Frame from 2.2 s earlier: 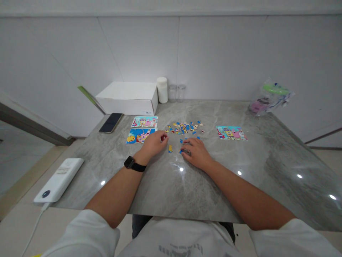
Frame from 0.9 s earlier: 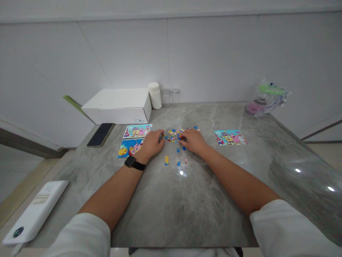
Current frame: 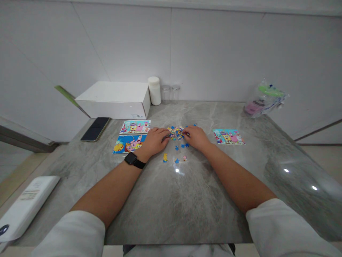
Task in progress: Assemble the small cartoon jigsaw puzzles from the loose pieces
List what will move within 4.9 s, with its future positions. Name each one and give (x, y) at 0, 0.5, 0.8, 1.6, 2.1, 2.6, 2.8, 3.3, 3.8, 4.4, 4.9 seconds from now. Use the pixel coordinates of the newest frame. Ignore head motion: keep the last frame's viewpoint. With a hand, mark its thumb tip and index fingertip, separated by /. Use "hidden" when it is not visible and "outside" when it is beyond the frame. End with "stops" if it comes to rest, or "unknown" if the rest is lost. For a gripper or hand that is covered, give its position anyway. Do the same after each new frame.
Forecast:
right hand: (185, 135)/(182, 134) (186, 135)/(184, 135) (184, 135)/(180, 134) (184, 134)/(178, 133) (182, 139)/(174, 139) (182, 138)/(173, 136) (182, 137)/(174, 136) (180, 140)/(173, 140) (181, 139)/(173, 139) (181, 139)/(174, 138) (175, 139)/(171, 137)

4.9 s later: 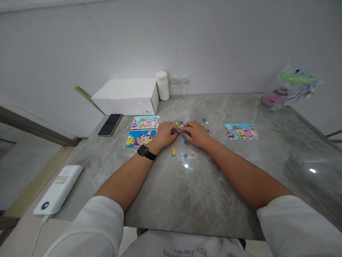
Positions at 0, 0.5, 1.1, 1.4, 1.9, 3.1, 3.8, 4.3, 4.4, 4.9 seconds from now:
small blue jigsaw piece: (180, 132) (182, 130) (183, 124) (184, 125) (187, 126) (185, 139) stops
left hand: (176, 134)/(177, 132) (181, 130)/(179, 131) (180, 129)/(178, 131) (180, 129)/(180, 132) (182, 138)/(183, 137) (180, 142)/(180, 140) (180, 142)/(180, 140) (180, 141)/(181, 139) (180, 137)/(179, 137) (176, 127)/(174, 136)
right hand: (184, 134)/(179, 132) (183, 130)/(181, 130) (184, 126)/(182, 123) (183, 129)/(184, 125) (187, 127)/(186, 125) (186, 138)/(184, 139) (185, 139)/(185, 138) (187, 138)/(185, 138) (191, 132)/(189, 132) (193, 137)/(192, 136)

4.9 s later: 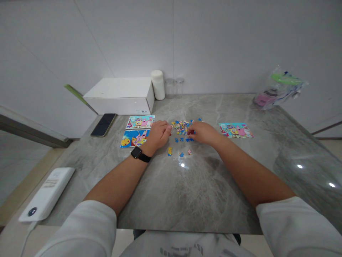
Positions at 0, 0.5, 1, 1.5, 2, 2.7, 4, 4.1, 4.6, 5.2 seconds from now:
blue jigsaw edge piece: hidden hidden (194, 126) (203, 141) stops
left hand: (171, 126)/(170, 136) (172, 127)/(170, 135) (176, 130)/(173, 135) (199, 159)/(201, 153) (203, 163)/(205, 151) (202, 161)/(204, 151) unknown
right hand: (189, 136)/(188, 136) (187, 142)/(185, 141) (195, 130)/(191, 129) (204, 143)/(202, 142) (203, 143)/(201, 141) (203, 142)/(199, 138) (203, 139)/(205, 143) (202, 138)/(206, 146) (197, 121)/(195, 123) (179, 123)/(178, 121)

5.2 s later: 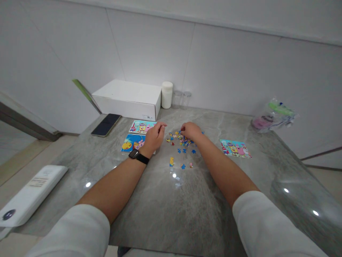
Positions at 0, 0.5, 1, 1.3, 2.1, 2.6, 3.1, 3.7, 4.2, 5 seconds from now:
blue and yellow jigsaw piece: (181, 131) (180, 129) (178, 134) (178, 134) (180, 148) (180, 149) (179, 149) (180, 150) stops
left hand: (163, 127)/(166, 126) (165, 127)/(167, 126) (179, 139)/(177, 142) (178, 138)/(175, 142) (178, 152)/(179, 148) (178, 153)/(178, 150) (177, 153)/(177, 151) (176, 152)/(179, 149) (177, 153)/(179, 153) (178, 153)/(179, 153)
right hand: (182, 133)/(182, 132) (182, 131)/(181, 130) (180, 138)/(179, 137) (182, 139)/(179, 135) (185, 147)/(183, 147) (183, 150)/(182, 150) (181, 149)/(180, 149) (184, 153)/(183, 149) (186, 153)/(184, 150) (188, 154)/(186, 151)

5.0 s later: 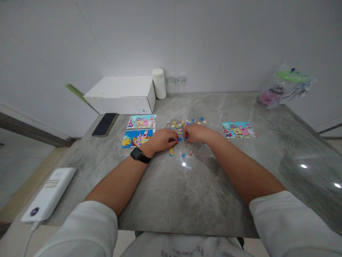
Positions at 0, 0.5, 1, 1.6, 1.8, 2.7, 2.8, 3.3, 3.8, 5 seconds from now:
left hand: (177, 142)/(178, 143) (175, 136)/(175, 138) (160, 121)/(163, 117) (173, 132)/(176, 128) (174, 132)/(177, 130) (174, 132)/(176, 130) (174, 133)/(176, 131) (172, 132)/(176, 126) (171, 131)/(174, 123) (173, 133)/(176, 127)
right hand: (188, 142)/(186, 139) (189, 139)/(185, 138) (206, 113)/(204, 113) (189, 126)/(187, 123) (183, 129)/(182, 126) (182, 126)/(181, 125) (182, 125)/(181, 124) (185, 123)/(182, 122) (187, 122)/(185, 122) (189, 122)/(188, 121)

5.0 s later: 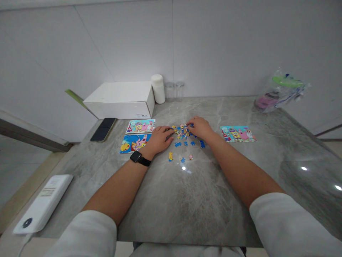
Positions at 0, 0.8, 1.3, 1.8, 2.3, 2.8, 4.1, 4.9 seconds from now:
pink and white jigsaw piece: hidden hidden (198, 120) (204, 120) (207, 123) hidden hidden (207, 124)
blue patterned jigsaw piece: hidden hidden hidden (200, 122) (200, 122) (200, 121) (185, 134) (182, 138)
left hand: (173, 137)/(176, 132) (169, 137)/(171, 128) (169, 137)/(173, 130) (169, 137)/(173, 130) (169, 136)/(173, 130) (169, 136)/(173, 130) (179, 146)/(181, 144) (178, 147)/(178, 148)
right hand: (188, 127)/(187, 125) (195, 121)/(195, 121) (198, 121)/(197, 122) (205, 122)/(205, 121) (208, 125)/(207, 124) (202, 124)/(202, 122) (188, 137)/(186, 137) (187, 141)/(184, 143)

